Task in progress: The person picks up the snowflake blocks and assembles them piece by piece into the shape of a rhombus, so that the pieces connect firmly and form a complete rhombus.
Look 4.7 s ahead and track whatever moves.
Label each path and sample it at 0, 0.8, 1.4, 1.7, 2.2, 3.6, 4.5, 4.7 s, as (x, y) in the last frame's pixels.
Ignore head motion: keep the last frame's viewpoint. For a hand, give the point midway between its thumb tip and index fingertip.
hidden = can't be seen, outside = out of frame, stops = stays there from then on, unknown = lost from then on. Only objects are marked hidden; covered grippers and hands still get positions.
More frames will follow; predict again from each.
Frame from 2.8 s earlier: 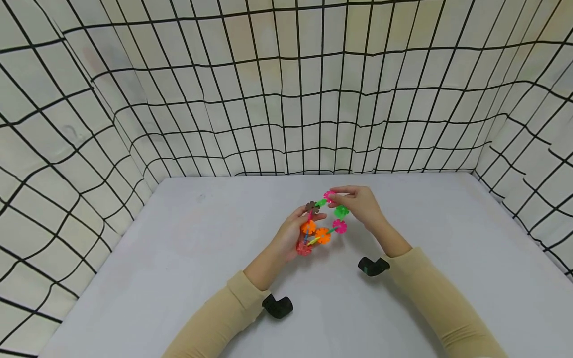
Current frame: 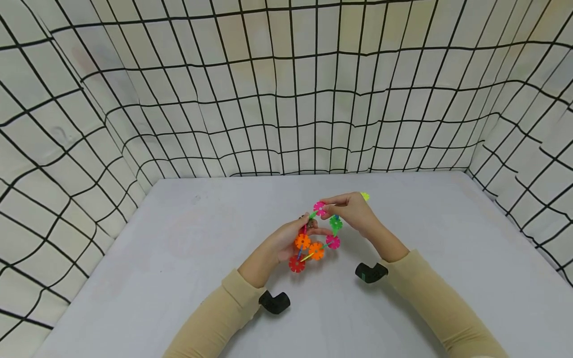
pink snowflake block: (321, 208) (310, 198) (312, 204) (312, 204) (310, 203) (313, 209) stops
yellow snowflake block: (364, 197) (363, 196) (363, 196) (362, 196) (361, 186) (322, 202) stops
left hand: (302, 221) (297, 208) (295, 211) (296, 209) (298, 208) (301, 215) stops
right hand: (312, 205) (335, 183) (352, 194) (353, 197) (348, 189) (314, 203) stops

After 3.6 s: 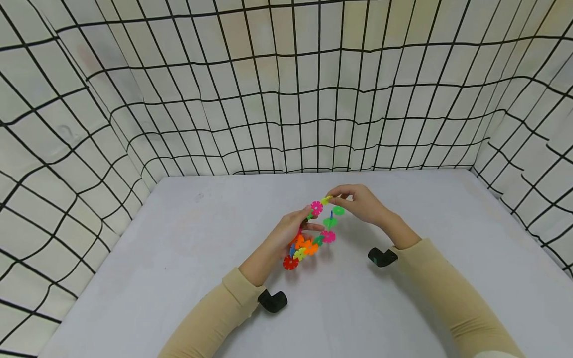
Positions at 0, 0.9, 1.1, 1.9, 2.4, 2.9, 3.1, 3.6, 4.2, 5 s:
pink snowflake block: (316, 207) (318, 208) (316, 206) (307, 199) (306, 199) (308, 201) (310, 202) (309, 204) (308, 206) (305, 204)
yellow snowflake block: (325, 200) (325, 200) (324, 198) (313, 189) (311, 189) (312, 190) (313, 192) (314, 194) (311, 196) (307, 194)
green snowflake block: (338, 211) (338, 211) (338, 211) (339, 209) (339, 192) (325, 182) (323, 183) (319, 185) (315, 189) (312, 185)
left hand: (304, 212) (306, 211) (304, 211) (295, 203) (294, 202) (297, 205) (297, 206) (299, 206) (301, 204) (296, 202)
right hand: (317, 201) (315, 200) (317, 198) (328, 210) (328, 188) (315, 178) (313, 179) (309, 181) (306, 184) (319, 187)

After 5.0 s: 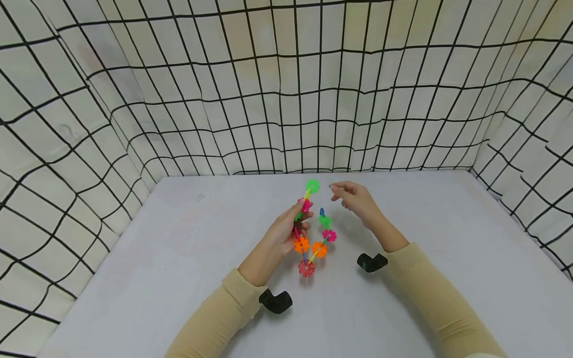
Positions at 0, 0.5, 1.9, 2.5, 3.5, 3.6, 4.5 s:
right hand: (320, 187) (316, 207) (307, 198) (306, 202) stops

